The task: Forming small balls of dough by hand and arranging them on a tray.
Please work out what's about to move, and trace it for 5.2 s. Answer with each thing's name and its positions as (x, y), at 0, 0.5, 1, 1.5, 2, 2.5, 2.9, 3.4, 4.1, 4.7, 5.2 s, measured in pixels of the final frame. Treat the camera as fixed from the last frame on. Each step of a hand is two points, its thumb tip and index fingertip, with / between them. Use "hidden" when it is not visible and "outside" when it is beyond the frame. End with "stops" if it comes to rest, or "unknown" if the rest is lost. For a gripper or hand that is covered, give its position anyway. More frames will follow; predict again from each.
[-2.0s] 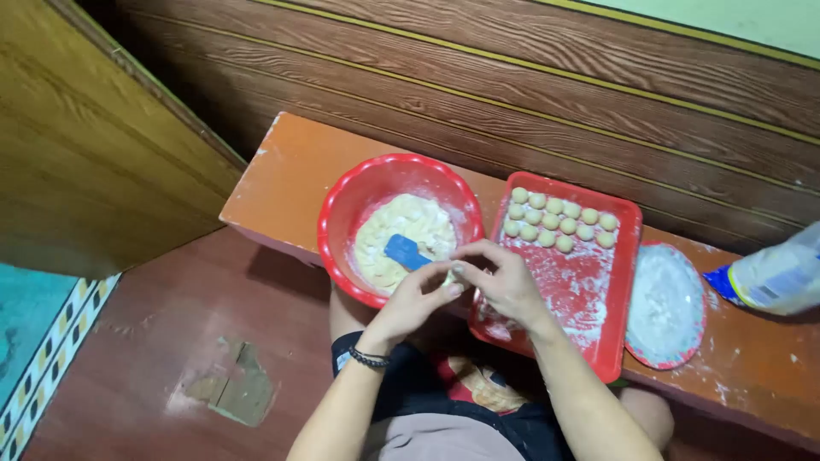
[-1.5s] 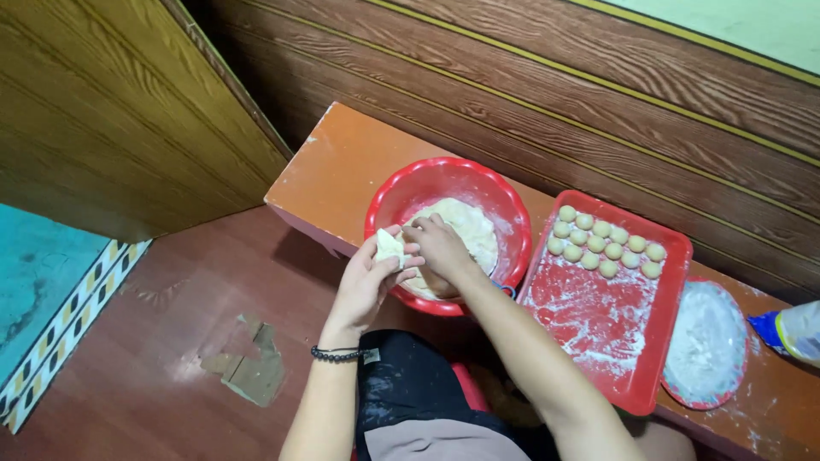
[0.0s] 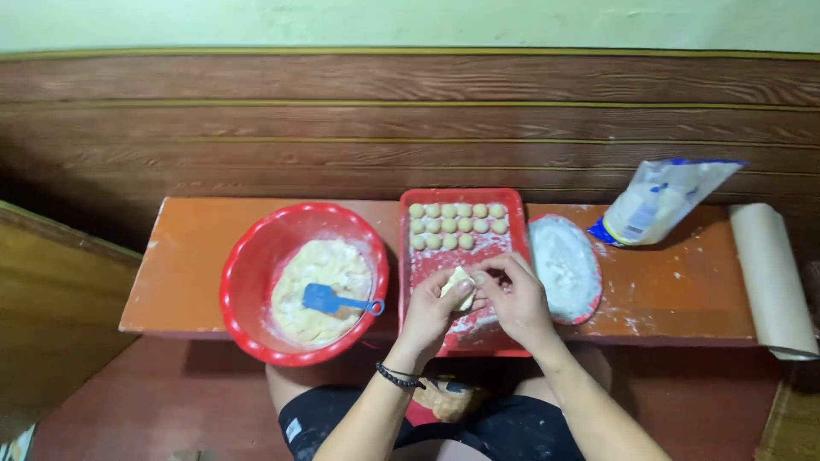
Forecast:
small piece of pale yellow dough: (457, 286) (479, 293) (457, 280) (455, 285) (463, 279) (459, 284) (465, 287) (467, 281) (457, 280) (461, 294) (463, 303)
left hand: (471, 281)/(471, 270) (480, 267)/(491, 266) (469, 280)/(468, 254) (461, 293)/(461, 264) (460, 288)/(463, 271) (462, 295)/(452, 274) (469, 293)/(474, 288) (466, 291)/(473, 282) (460, 294)/(454, 281) (464, 302)/(453, 283) (465, 303)/(458, 287)
right hand: (478, 277)/(477, 268) (493, 283)/(489, 264) (492, 284)/(490, 269) (468, 285)/(464, 271) (474, 281)/(469, 262) (462, 295)/(457, 273) (461, 289)/(451, 274) (461, 277)/(448, 274) (465, 297)/(464, 286) stops

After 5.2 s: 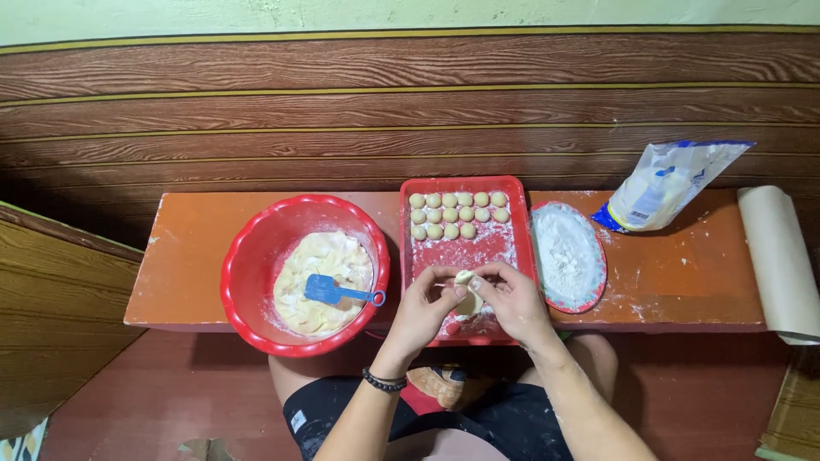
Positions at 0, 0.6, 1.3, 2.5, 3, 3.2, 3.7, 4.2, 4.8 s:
left hand: (468, 290)/(461, 274) (460, 279)/(459, 277) (463, 285)/(460, 278) (452, 279)/(447, 269) (454, 284)/(452, 272) (454, 286)/(444, 269) (460, 298)/(450, 268) (468, 304)/(458, 275) (459, 278)/(455, 272)
right hand: (471, 285)/(469, 271) (471, 278)/(466, 270) (469, 277)/(466, 266) (453, 296)/(451, 277) (459, 287)/(459, 271) (460, 289)/(456, 267) (460, 290)/(461, 267) (461, 285)/(460, 274) (470, 282)/(467, 271)

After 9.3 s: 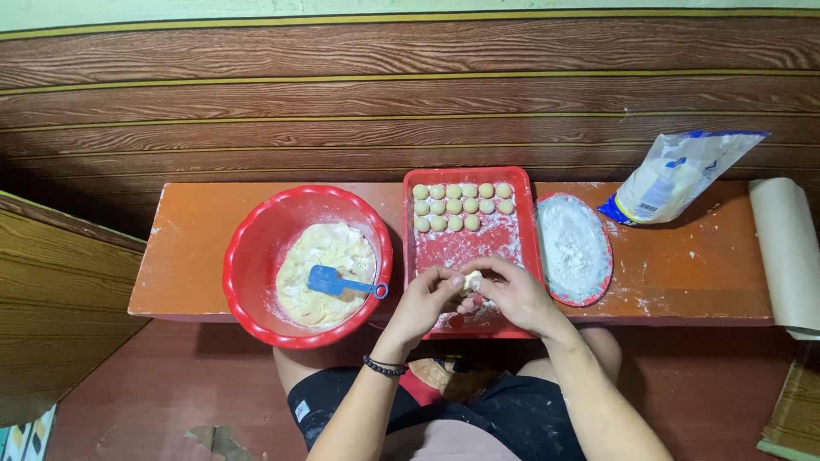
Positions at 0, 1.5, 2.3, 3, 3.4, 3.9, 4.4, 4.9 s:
left hand: (463, 278)/(465, 277) (470, 285)/(468, 270) (469, 274)/(471, 262) (458, 270)/(467, 269) (453, 256)/(465, 261) (457, 265)/(452, 245) (460, 266)/(454, 249) (459, 259)/(465, 259)
right hand: (470, 285)/(460, 269) (462, 270)/(455, 272) (452, 302)/(448, 290) (469, 300)/(459, 292) (467, 299)/(454, 296) (472, 296)/(456, 293) (460, 295)/(462, 279) (475, 275)/(475, 257)

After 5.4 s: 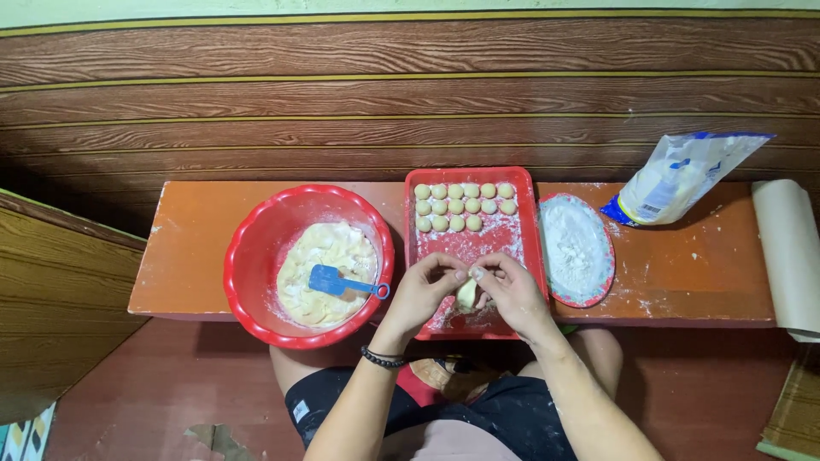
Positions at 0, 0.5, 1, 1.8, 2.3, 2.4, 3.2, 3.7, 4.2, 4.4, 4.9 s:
small piece of pale yellow dough: (466, 291) (464, 295) (466, 293) (467, 292) (465, 290) (465, 287) (464, 281) (465, 275) (465, 271) stops

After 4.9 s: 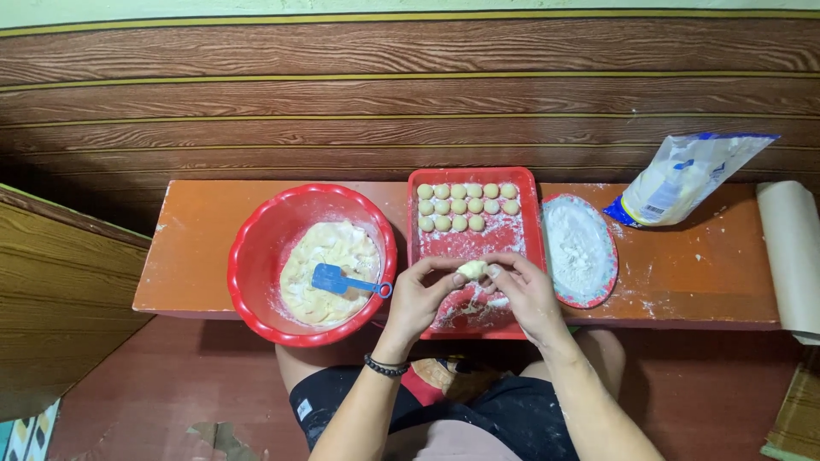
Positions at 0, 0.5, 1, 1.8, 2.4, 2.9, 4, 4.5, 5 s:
small piece of pale yellow dough: (473, 270) (471, 269) (466, 265) (463, 262) (467, 265) (472, 271) (447, 309) hidden hidden
left hand: (463, 279)/(459, 263) (459, 275)/(457, 258) (453, 266)/(450, 261) (451, 265)/(450, 269) (463, 274)/(457, 266) (471, 283)/(462, 247) (392, 251)/(443, 236) (481, 283)/(491, 259) (427, 269)/(467, 247)
right hand: (489, 271)/(484, 258) (491, 270)/(486, 258) (483, 270)/(482, 258) (475, 270)/(477, 259) (480, 270)/(479, 261) (478, 270)/(478, 257) (433, 307)/(428, 264) (476, 256)/(482, 206) (457, 281)/(457, 230)

